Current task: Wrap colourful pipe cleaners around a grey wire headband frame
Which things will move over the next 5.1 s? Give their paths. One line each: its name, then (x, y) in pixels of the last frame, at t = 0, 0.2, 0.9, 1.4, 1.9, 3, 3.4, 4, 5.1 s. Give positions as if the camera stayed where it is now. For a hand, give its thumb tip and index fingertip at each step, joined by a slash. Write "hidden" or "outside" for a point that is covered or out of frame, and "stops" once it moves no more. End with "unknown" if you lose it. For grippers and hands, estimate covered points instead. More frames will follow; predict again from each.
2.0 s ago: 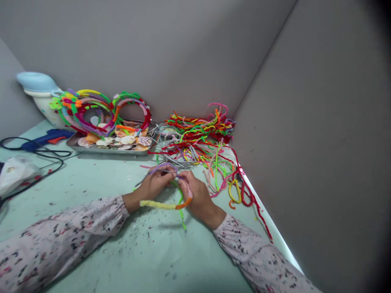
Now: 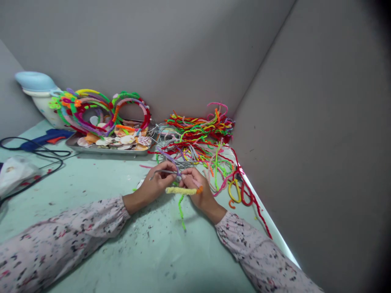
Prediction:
partly wrapped wire headband: (185, 178) (186, 179) (185, 178) (186, 177) (186, 177) (187, 176) (186, 176) (187, 175) (192, 172)
purple pipe cleaner: (173, 163) (173, 163) (178, 171) (179, 172) (179, 172) (180, 172) (179, 173) (179, 172) (168, 174)
right hand: (184, 176)/(181, 176) (185, 175)/(182, 176) (185, 175)/(182, 176) (185, 175)/(182, 176) (185, 175)/(182, 176) (185, 174)/(183, 175) (184, 176)/(182, 176) (187, 174)/(184, 175) (189, 171)/(188, 172)

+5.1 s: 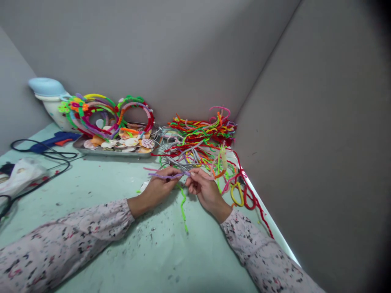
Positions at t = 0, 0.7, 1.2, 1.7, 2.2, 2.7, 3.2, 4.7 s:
purple pipe cleaner: (171, 177) (172, 183) (174, 182) (178, 180) (184, 174) (180, 177) (182, 171) (183, 163)
right hand: (191, 173)/(190, 174) (191, 177)/(189, 176) (191, 178)/(189, 176) (190, 179)/(188, 176) (189, 177)/(187, 176) (190, 177)/(188, 176) (187, 176)/(186, 177) (184, 176)/(184, 179)

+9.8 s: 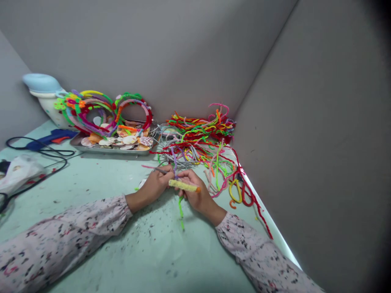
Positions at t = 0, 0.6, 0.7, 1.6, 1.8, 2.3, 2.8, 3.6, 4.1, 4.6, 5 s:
partly wrapped wire headband: (183, 181) (182, 178) (184, 177) (186, 176) stops
purple pipe cleaner: (175, 166) (174, 163) (177, 163) (178, 161) (178, 161) (180, 172) stops
left hand: (175, 175)/(171, 182) (174, 176)/(172, 182) (174, 176)/(172, 182) (177, 175)/(176, 175) (176, 176)/(176, 170) (177, 174)/(181, 171) (177, 172)/(181, 172) (178, 171)/(180, 171) (178, 170)/(179, 172) (179, 170)/(178, 173) (179, 170)/(177, 174)
right hand: (181, 180)/(178, 179) (181, 179)/(179, 178) (181, 178)/(179, 178) (184, 176)/(182, 176) (185, 174)/(184, 175) (186, 174)/(185, 176) (186, 173)/(185, 174) (187, 176)/(184, 176) stops

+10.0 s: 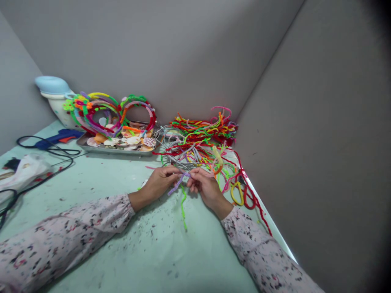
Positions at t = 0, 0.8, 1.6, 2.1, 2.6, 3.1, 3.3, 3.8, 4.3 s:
partly wrapped wire headband: (194, 174) (193, 175) (190, 177) stops
purple pipe cleaner: (179, 182) (183, 179) (185, 171) (184, 169) (182, 171) (182, 172) (182, 173) (183, 169) (182, 173)
right hand: (192, 175)/(190, 175) (190, 174)/(189, 176) (188, 175)/(186, 177) (186, 177)/(184, 179) (185, 178)/(183, 179) (186, 178)/(184, 178) (186, 179)/(185, 179) (185, 183)/(184, 180) (187, 178)/(184, 179)

